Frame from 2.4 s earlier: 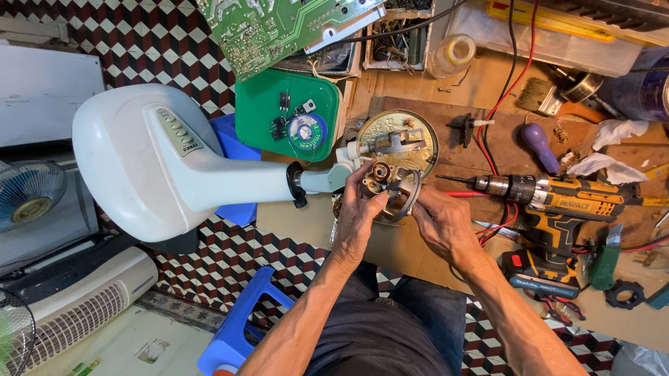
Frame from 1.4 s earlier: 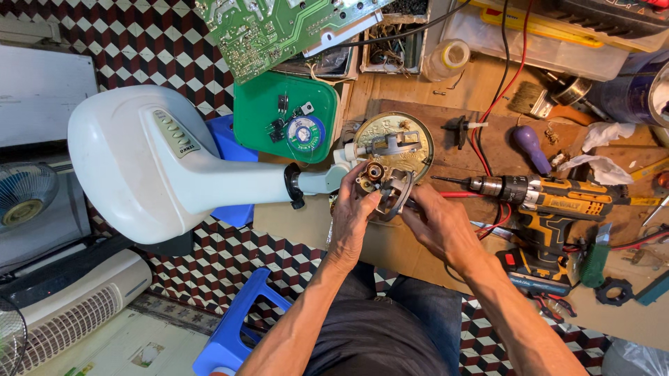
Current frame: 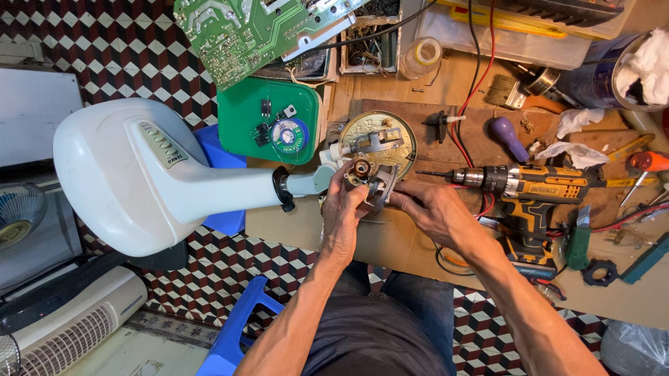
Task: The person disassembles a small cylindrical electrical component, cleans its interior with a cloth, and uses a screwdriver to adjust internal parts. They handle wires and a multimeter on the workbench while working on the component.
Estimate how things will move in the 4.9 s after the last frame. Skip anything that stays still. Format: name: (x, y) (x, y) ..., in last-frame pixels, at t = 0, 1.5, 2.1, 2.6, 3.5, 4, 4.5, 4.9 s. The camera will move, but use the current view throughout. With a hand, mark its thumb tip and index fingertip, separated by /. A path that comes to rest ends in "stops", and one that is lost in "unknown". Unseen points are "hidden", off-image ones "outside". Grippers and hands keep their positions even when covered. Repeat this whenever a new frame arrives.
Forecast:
metal fan motor housing: (373, 183) (396, 185) (384, 176) (415, 162) (387, 157) stops
pair of long metal bolts: hidden (440, 183) (439, 156) stops
left hand: (361, 187)/(355, 161) (406, 200)/(387, 166) (390, 188)/(381, 165) (442, 187)/(413, 158) (467, 320)/(558, 303) (462, 298)/(468, 265) (457, 213)/(459, 175) (663, 199)/outside
right hand: (397, 202)/(391, 193) (460, 196)/(448, 194) (446, 192)/(466, 176) outside outside/(665, 246) (652, 249)/(599, 230) outside/(663, 235) outside

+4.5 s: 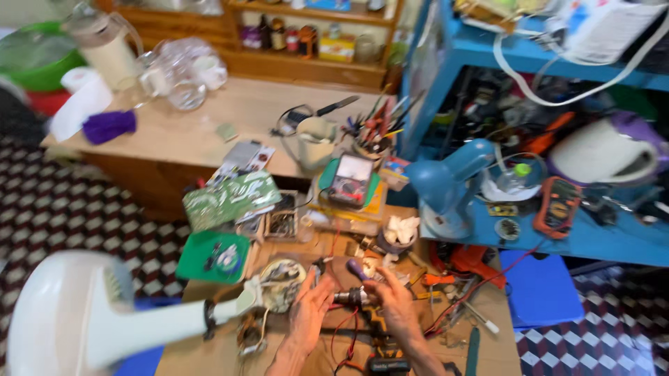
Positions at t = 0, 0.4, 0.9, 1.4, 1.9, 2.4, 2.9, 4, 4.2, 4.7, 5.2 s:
black LED headlamp: outside outside outside outside outside outside outside (650, 256) (574, 355) outside outside
left hand: (311, 289)/(313, 275) (379, 261)/(412, 269) (334, 323)/(339, 314) outside outside outside outside outside outside outside outside
right hand: (378, 281)/(375, 267) (392, 275)/(403, 253) (447, 327)/(440, 323) outside outside outside outside (662, 250)/(649, 251) (586, 346)/(563, 349) outside outside

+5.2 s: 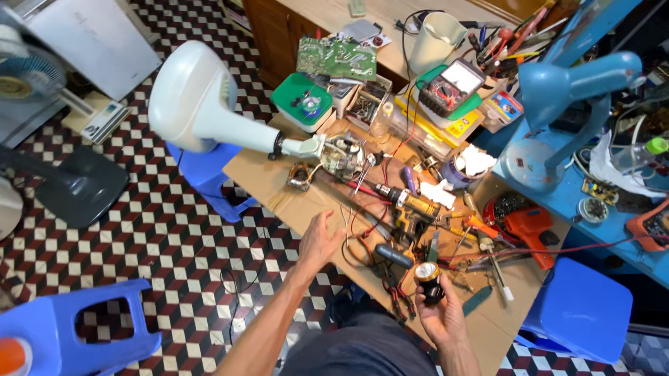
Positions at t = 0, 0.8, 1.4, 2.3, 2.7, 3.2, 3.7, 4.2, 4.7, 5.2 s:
metal fan motor housing: (343, 162) (344, 151) (356, 154) (359, 152) (360, 153) (359, 152) (345, 155) (342, 159) (338, 159) (336, 151)
black LED headlamp: (430, 283) (399, 209) (376, 190) (380, 188) (380, 188) (397, 159) (355, 112) (361, 118) (357, 130) (352, 125)
left hand: (345, 228)/(330, 207) (349, 160)/(347, 139) (360, 159)/(357, 144) (362, 159)/(361, 140) (363, 158)/(361, 141) (356, 148)/(358, 146) (332, 143)/(345, 148) (331, 149)/(343, 150) (327, 147)/(341, 151) (332, 135)/(344, 141)
right hand: (445, 274)/(431, 270) (414, 202)/(408, 204) (387, 180)/(381, 187) (390, 177)/(384, 182) (389, 178)/(384, 183) (391, 149)/(406, 153) (349, 102)/(359, 106) (357, 106)/(363, 115) (354, 122)/(361, 130) (350, 113)/(354, 125)

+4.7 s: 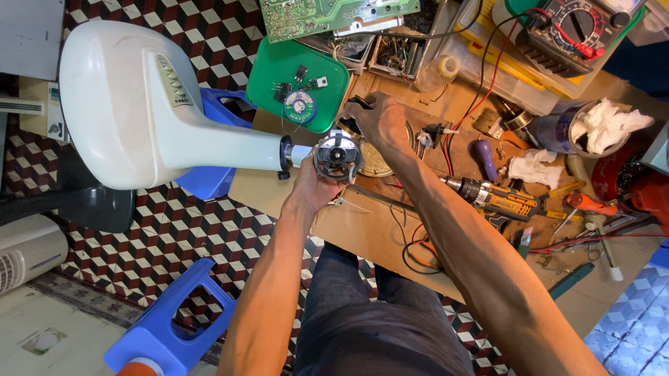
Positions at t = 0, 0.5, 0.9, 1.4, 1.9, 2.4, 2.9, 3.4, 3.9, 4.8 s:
metal fan motor housing: (338, 157) (324, 160) (326, 158) (334, 156) (339, 153) (340, 166) (372, 188) (387, 187) (383, 174) (374, 180)
black LED headlamp: (355, 115) (342, 112) (342, 112) (347, 112) (350, 108) (426, 131) (482, 235) (530, 296) (570, 308) (593, 290)
left hand: (317, 145)/(338, 145) (318, 138)/(340, 140) (319, 135)/(339, 137) (327, 131)/(340, 142) (330, 129)/(348, 137) (325, 148)/(338, 150) (385, 195)/(373, 171) (408, 210)/(405, 178) (438, 204)/(421, 175) (473, 222)/(468, 205)
right hand: (349, 107)/(361, 109) (338, 98)/(349, 107) (336, 96)/(347, 103) (344, 91)/(352, 99) (345, 87)/(357, 89) (431, 129)/(432, 116) (493, 240)/(501, 230) (578, 321)/(561, 297) (599, 321)/(603, 318) (610, 290)/(657, 304)

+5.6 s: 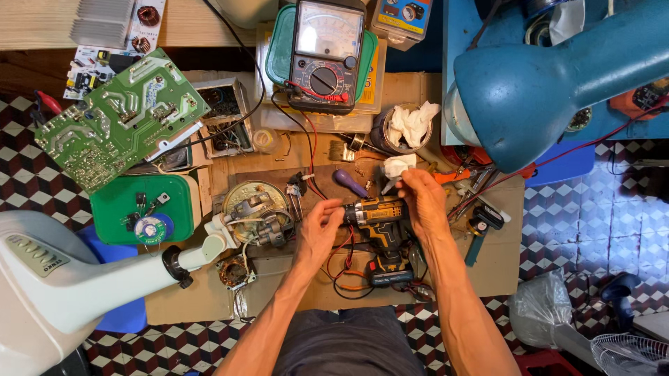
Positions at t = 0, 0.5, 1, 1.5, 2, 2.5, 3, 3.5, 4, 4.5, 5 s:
white paper tissue: (398, 168) (368, 205) (325, 207) (387, 179) (404, 170) (398, 177) stops
stained crumpled white tissue: (390, 160) (390, 160) (390, 160) (433, 181) (419, 191) (289, 200) (293, 210) (294, 209) (317, 192) (325, 221) (334, 247)
cylindrical motor rotor with shaft: (356, 143) (356, 143) (356, 143) (356, 143) (356, 143) (358, 149) (354, 147) (352, 153) (357, 223) (350, 241) (352, 278)
left hand: (341, 210)/(339, 201) (364, 191)/(371, 191) (318, 203)/(321, 204) (380, 189)/(381, 180) (399, 173)/(397, 165) (291, 207)/(295, 205) (291, 215)/(296, 219) (291, 215)/(297, 217) (313, 207)/(319, 203) (302, 249)/(330, 238) (330, 274)/(340, 266)
right hand: (407, 175)/(405, 172) (395, 201)/(392, 200) (416, 198)/(421, 186) (432, 194)/(433, 190) (422, 201)/(417, 200) (355, 158)/(367, 140) (350, 158)/(358, 144) (347, 160)/(351, 140) (359, 233)/(357, 223) (353, 268)/(354, 258) (367, 302)/(348, 297)

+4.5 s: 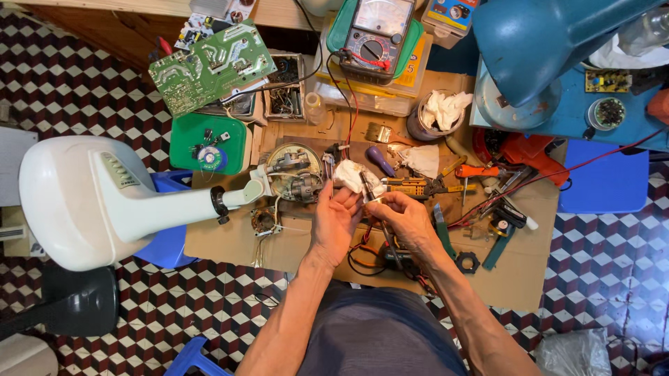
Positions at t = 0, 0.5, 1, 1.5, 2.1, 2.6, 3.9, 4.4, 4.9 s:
stained crumpled white tissue: (353, 176) (358, 197) (361, 187) (361, 191) (352, 203) (336, 194) (348, 206) (337, 222) (343, 210)
cylindrical motor rotor with shaft: (373, 202) (369, 225) (377, 213) (380, 214) (383, 228) (382, 211) (376, 219) (372, 234) (376, 223)
left hand: (330, 188)/(355, 184) (350, 202)/(360, 204) (359, 192)/(368, 196) (364, 196)/(369, 200) (358, 202)/(362, 202) (328, 190)/(335, 187) (354, 201)/(363, 199) (339, 212)/(361, 212) (356, 203)/(363, 204)
right hand: (371, 207)/(374, 205) (378, 222)/(363, 225) (361, 228)/(385, 210) (363, 231)/(389, 215) (362, 246)/(392, 230) (374, 238)/(390, 232) (359, 236)/(376, 225) (385, 233)/(356, 243) (352, 244)/(380, 227)

